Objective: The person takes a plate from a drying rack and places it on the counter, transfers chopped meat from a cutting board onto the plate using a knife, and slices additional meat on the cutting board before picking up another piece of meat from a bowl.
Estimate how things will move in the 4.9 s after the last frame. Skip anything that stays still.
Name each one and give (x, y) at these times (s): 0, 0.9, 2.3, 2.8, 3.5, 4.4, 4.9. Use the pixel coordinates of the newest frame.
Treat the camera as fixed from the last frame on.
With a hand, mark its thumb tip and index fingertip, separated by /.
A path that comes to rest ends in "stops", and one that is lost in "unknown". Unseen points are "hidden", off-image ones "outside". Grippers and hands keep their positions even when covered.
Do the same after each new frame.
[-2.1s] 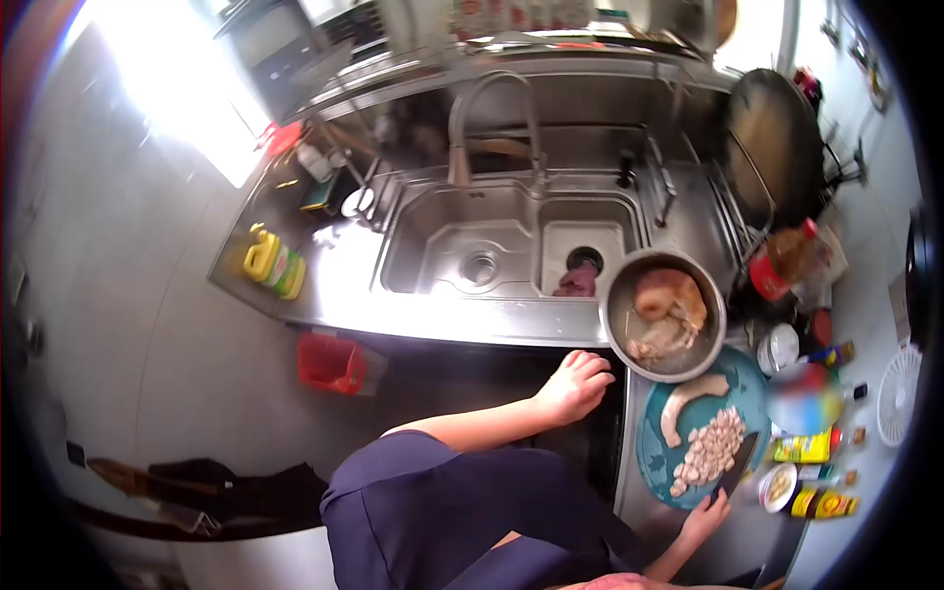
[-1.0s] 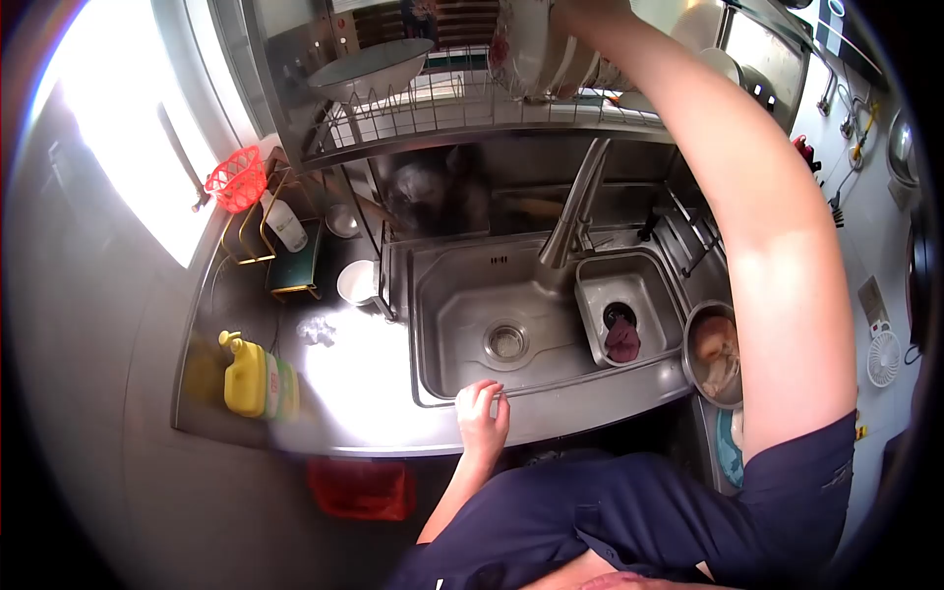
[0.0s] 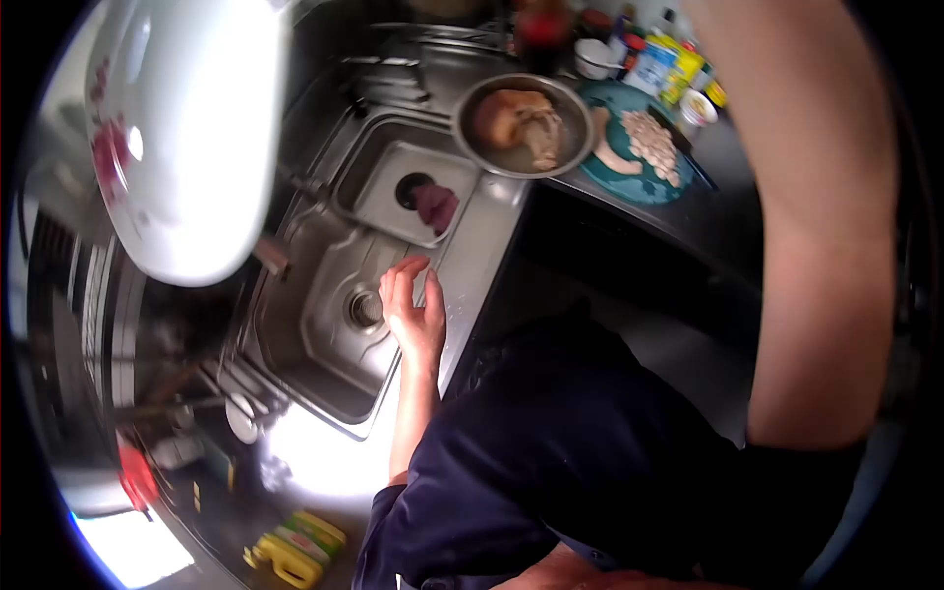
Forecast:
white plate with pink flowers: (189, 125) (724, 159) stops
black kitchen knife: (673, 136) (673, 136) (692, 158) (672, 164) (701, 154) (744, 164) (681, 176)
pile of chopped meat: (651, 145) (651, 145) (648, 142) (649, 143) (683, 128) (725, 159) (727, 161)
left hand: (435, 268)/(433, 257) (655, 172)/(657, 163) (656, 162)/(660, 126) (670, 146)/(667, 122) (707, 123)/(705, 110) (643, 100)/(633, 92) (655, 153)/(662, 134)
right hand: outside (738, 189)/(737, 190) (705, 182)/(702, 188) (677, 183)/(677, 192) (704, 163)/(707, 173) (743, 187)/(745, 197) (697, 202)/(695, 207)

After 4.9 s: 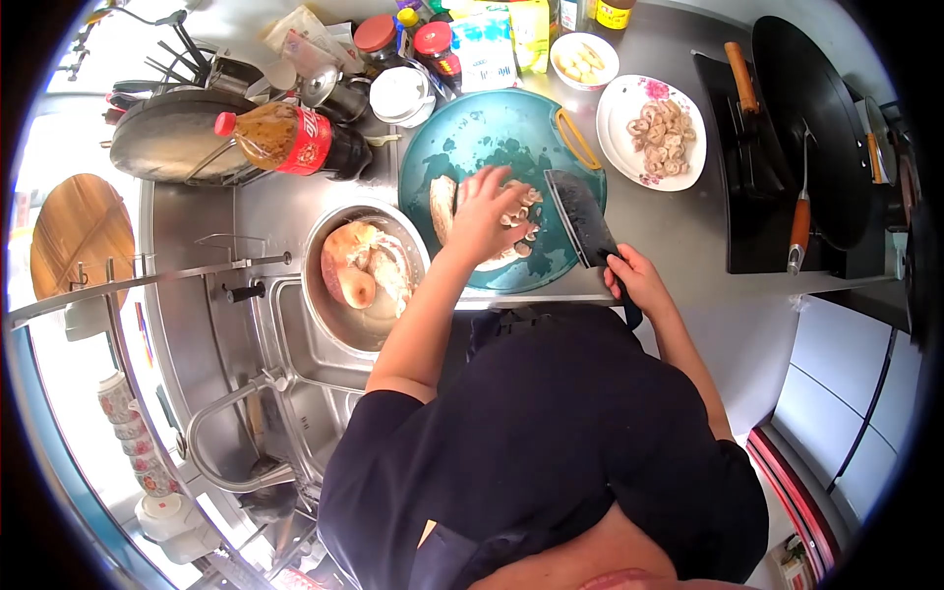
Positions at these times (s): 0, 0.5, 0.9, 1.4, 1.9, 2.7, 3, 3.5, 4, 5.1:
black kitchen knife: (581, 220) (562, 225) (610, 195) (718, 155) (676, 168) (693, 207) (695, 197) (563, 213) (604, 209) (565, 195)
long curved strip of pale meat: (445, 229) (445, 229) (445, 229) (445, 229) (445, 229) (445, 229) (445, 229) (460, 234) (469, 229) (474, 222)
left hand: (524, 224)/(524, 189) (526, 229)/(524, 182) (575, 172)/(575, 137) (570, 153)/(570, 127) (466, 196)/(467, 185) (613, 174)/(612, 167) (613, 194)/(615, 162) (512, 226)/(516, 208) (532, 251)/(540, 243) (536, 206)/(533, 186)
right hand: (609, 258)/(608, 267) (582, 253)/(582, 259) (617, 224)/(620, 235) (709, 201)/(715, 203) (688, 220)/(690, 228) (694, 260)/(695, 267) (701, 251)/(701, 257) (603, 249)/(612, 243) (632, 256)/(640, 255) (597, 233)/(607, 231)

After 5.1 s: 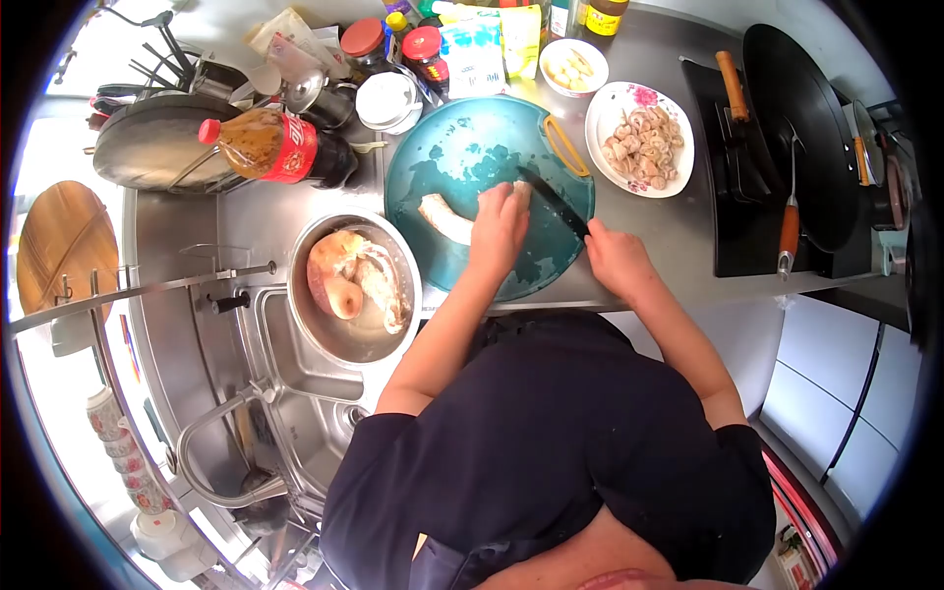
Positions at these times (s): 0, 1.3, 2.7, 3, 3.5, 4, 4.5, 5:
black kitchen knife: (556, 205) (531, 216) (534, 234) (482, 211) (532, 246) (521, 227) (474, 215) (534, 232)
left hand: (525, 214)/(523, 194) (521, 240)/(528, 225) (507, 247)/(514, 231) (509, 247)/(514, 234) (508, 247)/(510, 235) (500, 251)/(503, 236) (500, 253)/(506, 239) (502, 231)/(506, 213)
right hand: (586, 241)/(597, 239) (583, 250)/(578, 240) (588, 264)/(580, 253) (532, 236)/(527, 225) (566, 282)/(567, 271) (563, 263)/(565, 254) (520, 245)/(521, 235) (574, 268)/(577, 259)

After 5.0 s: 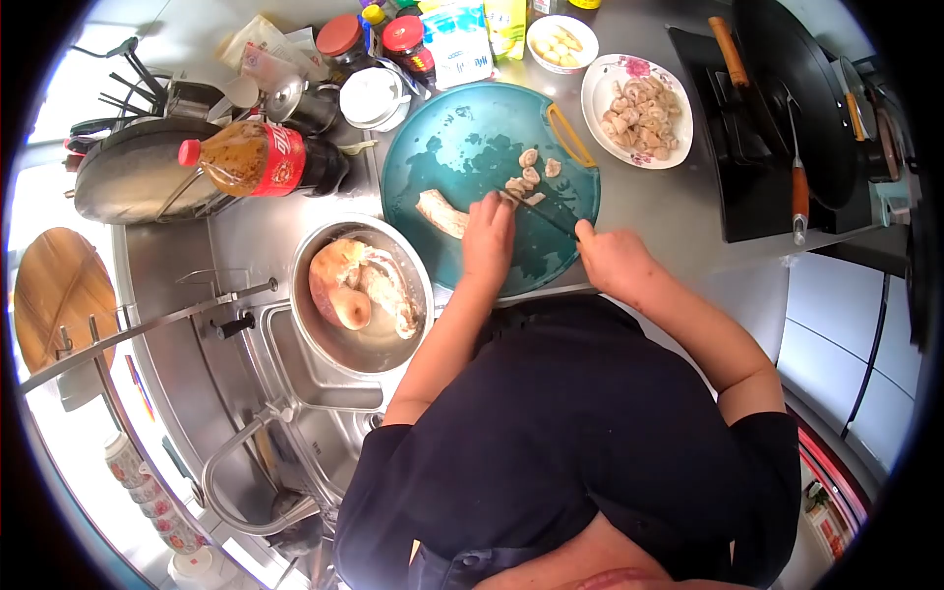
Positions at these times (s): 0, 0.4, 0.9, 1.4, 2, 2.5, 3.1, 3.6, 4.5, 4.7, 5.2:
black kitchen knife: (543, 217) (483, 178) (537, 234) (515, 224) (549, 231) (479, 190) (478, 212) (547, 247) (533, 203) (544, 228) (472, 203)
long curved strip of pale meat: (453, 221) (454, 223) (451, 224) (447, 225) (460, 235) (459, 235) (456, 236) (454, 238) (464, 244) stops
left hand: (509, 219)/(511, 200) (512, 227)/(515, 214) (502, 238)/(507, 223) (495, 242)/(501, 223) (515, 227)/(515, 213) (514, 238)/(516, 224) (507, 245)/(508, 231) (505, 244)/(504, 230) (514, 234)/(518, 213) (513, 237)/(515, 222) (514, 241)/(516, 225)
right hand: (588, 250)/(590, 240) (535, 219)/(534, 209) (595, 259)/(586, 246) (568, 248)/(561, 235) (590, 259)/(592, 249) (534, 228)/(534, 218) (541, 240)/(531, 227) (592, 276)/(594, 268) (573, 232)/(579, 226) (596, 254)/(594, 244) (534, 224)/(525, 211)

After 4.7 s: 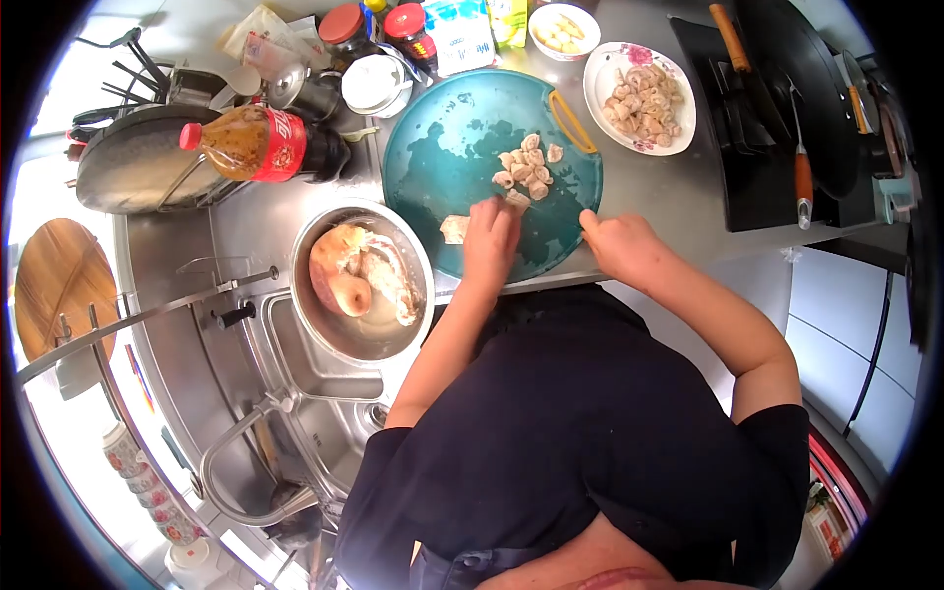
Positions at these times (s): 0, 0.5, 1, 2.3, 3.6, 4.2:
black kitchen knife: (546, 212) (473, 188) (540, 221) (459, 194) (534, 220) (511, 202)
long curved strip of pale meat: (463, 229) (462, 228) (503, 215) (470, 241) (500, 222) (484, 224)
left hand: (514, 222)/(517, 206) (516, 227)/(517, 210) (516, 231)/(508, 213) (510, 241)/(510, 223) (505, 237)/(508, 220) (496, 236)/(488, 218)
right hand: (599, 239)/(596, 229) (536, 209)/(527, 196) (592, 250)/(589, 239) (528, 221)/(522, 210) (591, 246)/(586, 234) (563, 235)/(561, 223)

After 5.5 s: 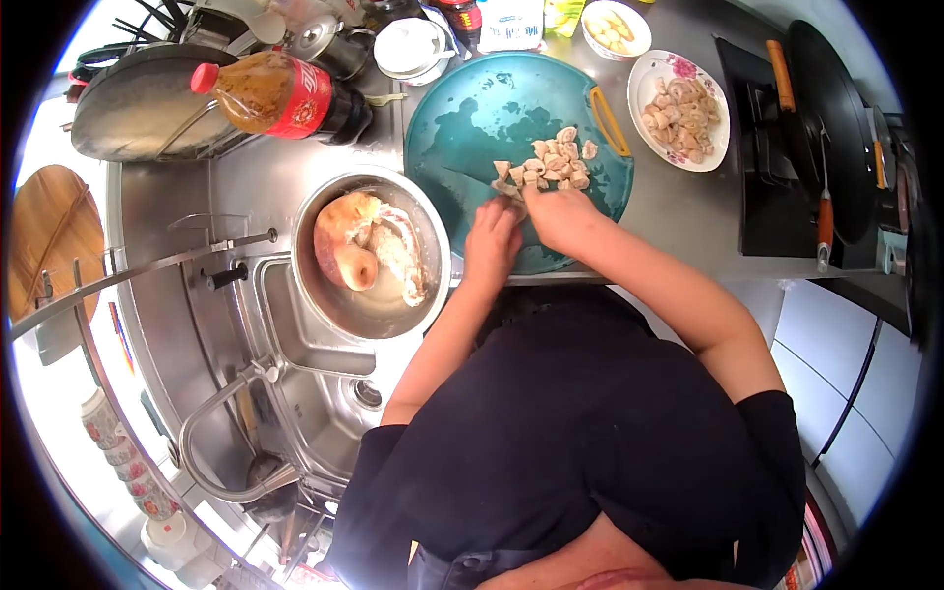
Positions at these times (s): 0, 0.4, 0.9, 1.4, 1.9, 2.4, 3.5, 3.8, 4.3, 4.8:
black kitchen knife: (484, 183) (544, 213) (528, 213) (486, 194) (542, 216) (521, 193) (549, 217) (497, 192) (543, 220) (470, 197)
long curved strip of pale meat: (509, 208) (512, 215) (513, 215) (513, 222) (511, 206) (511, 212) (517, 208) (509, 206) (500, 218) (494, 224)
right hand: (546, 218)/(540, 205) (594, 245)/(590, 233) (587, 251)/(583, 238) (551, 224)/(550, 211) (593, 251)/(594, 241) (566, 226)/(568, 212) (602, 254)/(601, 243) (552, 230)/(550, 218) (599, 255)/(596, 242) (528, 224)/(527, 210)

